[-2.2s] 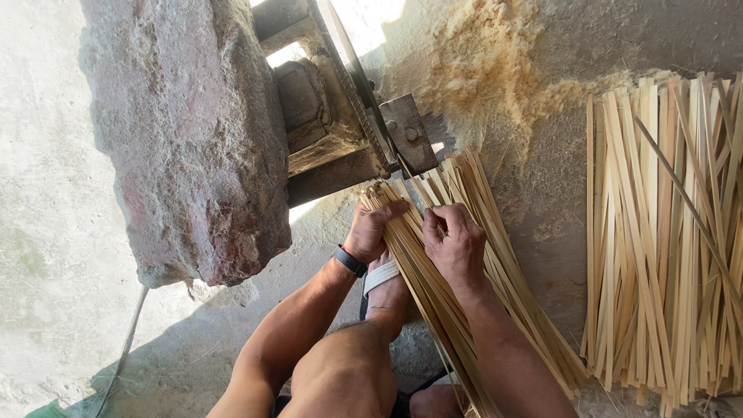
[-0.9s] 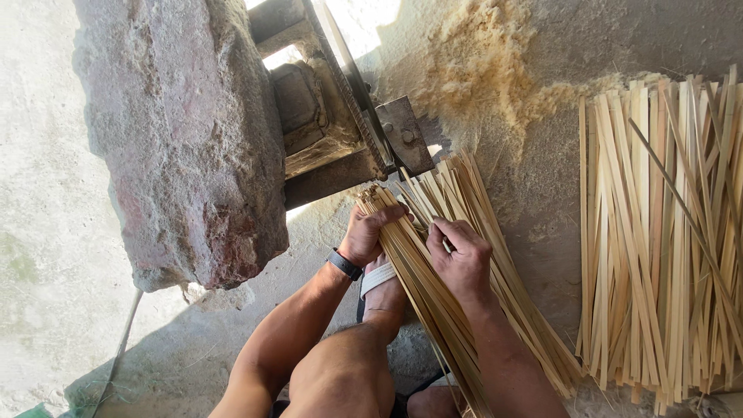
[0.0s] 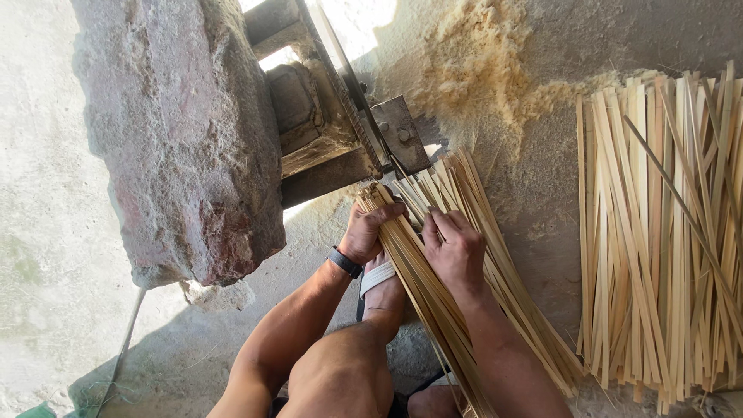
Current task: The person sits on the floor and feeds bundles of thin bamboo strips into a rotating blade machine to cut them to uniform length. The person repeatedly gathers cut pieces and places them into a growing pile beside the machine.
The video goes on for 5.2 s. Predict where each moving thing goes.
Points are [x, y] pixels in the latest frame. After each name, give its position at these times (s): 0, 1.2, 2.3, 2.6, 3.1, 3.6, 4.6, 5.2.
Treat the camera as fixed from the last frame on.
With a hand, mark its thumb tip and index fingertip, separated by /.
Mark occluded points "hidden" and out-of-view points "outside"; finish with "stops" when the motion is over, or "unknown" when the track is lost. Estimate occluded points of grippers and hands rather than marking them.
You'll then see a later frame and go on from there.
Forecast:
right hand: [429, 216]/[431, 211] [409, 201]/[412, 199] [421, 211]/[423, 202] [421, 212]/[421, 209] [419, 215]/[422, 205] [435, 245]/[445, 226] [420, 241]/[427, 224] [407, 199]/[410, 193]

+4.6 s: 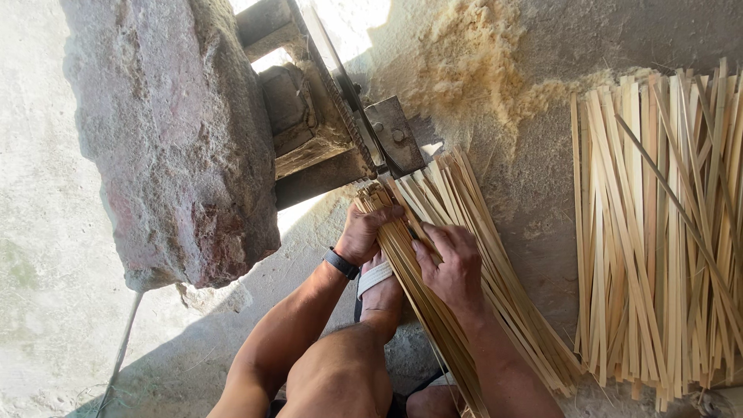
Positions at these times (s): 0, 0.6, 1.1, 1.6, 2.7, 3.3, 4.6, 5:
right hand: [418, 241]/[425, 223] [405, 199]/[408, 193] [427, 237]/[425, 232] [425, 219]/[427, 209] [409, 200]/[411, 195] [425, 220]/[427, 209] [423, 213]/[425, 209] [425, 219]/[428, 212]

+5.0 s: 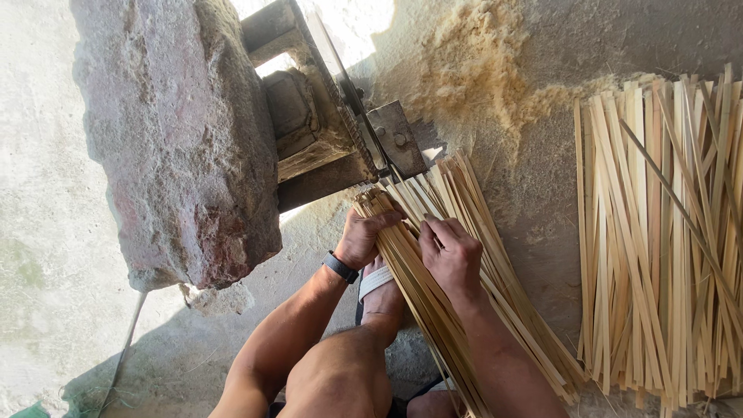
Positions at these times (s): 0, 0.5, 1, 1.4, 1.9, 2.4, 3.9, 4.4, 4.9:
left hand: [394, 216]/[397, 207] [393, 213]/[395, 208] [395, 216]/[396, 207] [390, 223]/[396, 213] [390, 218]/[393, 207] [388, 213]/[391, 205] [389, 221]/[392, 204] [403, 214]/[405, 204] [384, 228]/[392, 207]
right hand: [425, 223]/[427, 216] [434, 232]/[438, 219] [427, 236]/[430, 224] [400, 202]/[406, 192] [433, 240]/[433, 231] [401, 198]/[406, 197] [406, 288]/[408, 254] [427, 243]/[430, 237] [431, 231]/[430, 224]

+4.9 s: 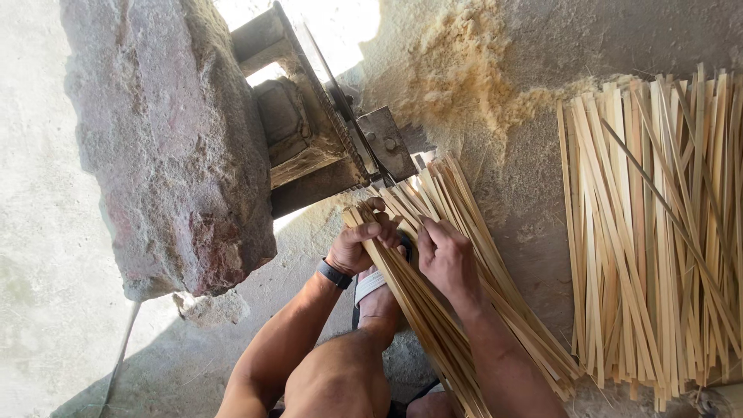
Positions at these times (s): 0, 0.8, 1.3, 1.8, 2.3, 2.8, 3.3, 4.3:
left hand: [376, 227]/[383, 206] [385, 216]/[388, 209] [384, 217]/[385, 210] [382, 211]/[385, 205] [387, 216]/[388, 205] stops
right hand: [423, 229]/[422, 222] [420, 246]/[423, 238] [417, 221]/[415, 219] [399, 207]/[402, 208] [408, 213]/[412, 208] [421, 250]/[423, 240] [399, 209]/[403, 204] [424, 230]/[425, 225]

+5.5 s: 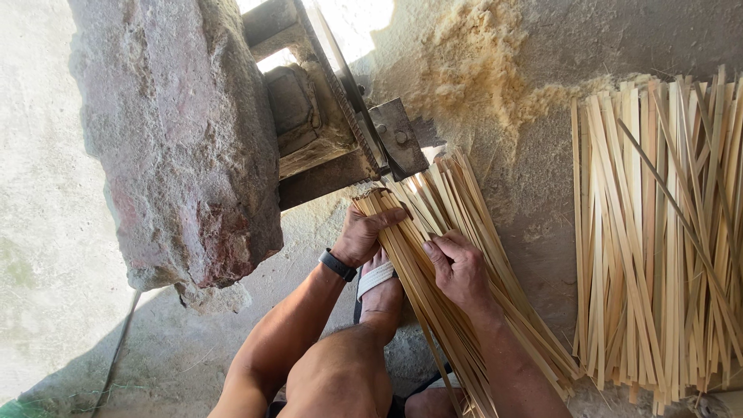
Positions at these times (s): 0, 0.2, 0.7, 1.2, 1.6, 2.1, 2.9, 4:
right hand: [429, 245]/[428, 243] [432, 232]/[434, 221] [416, 210]/[419, 208] [415, 210]/[418, 207] [435, 235]/[442, 217] [404, 200]/[408, 192] [404, 199]/[407, 191] [427, 236]/[434, 219]

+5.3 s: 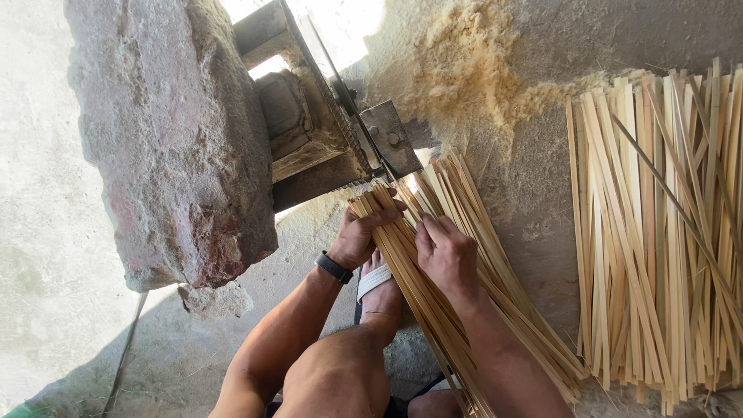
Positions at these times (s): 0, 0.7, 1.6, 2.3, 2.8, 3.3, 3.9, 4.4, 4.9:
right hand: [420, 226]/[424, 220] [422, 249]/[422, 245] [403, 206]/[405, 207] [424, 242]/[425, 225] [402, 198]/[407, 191] [425, 236]/[429, 225] [427, 229]/[437, 214] [410, 206]/[412, 201] [423, 236]/[428, 218]

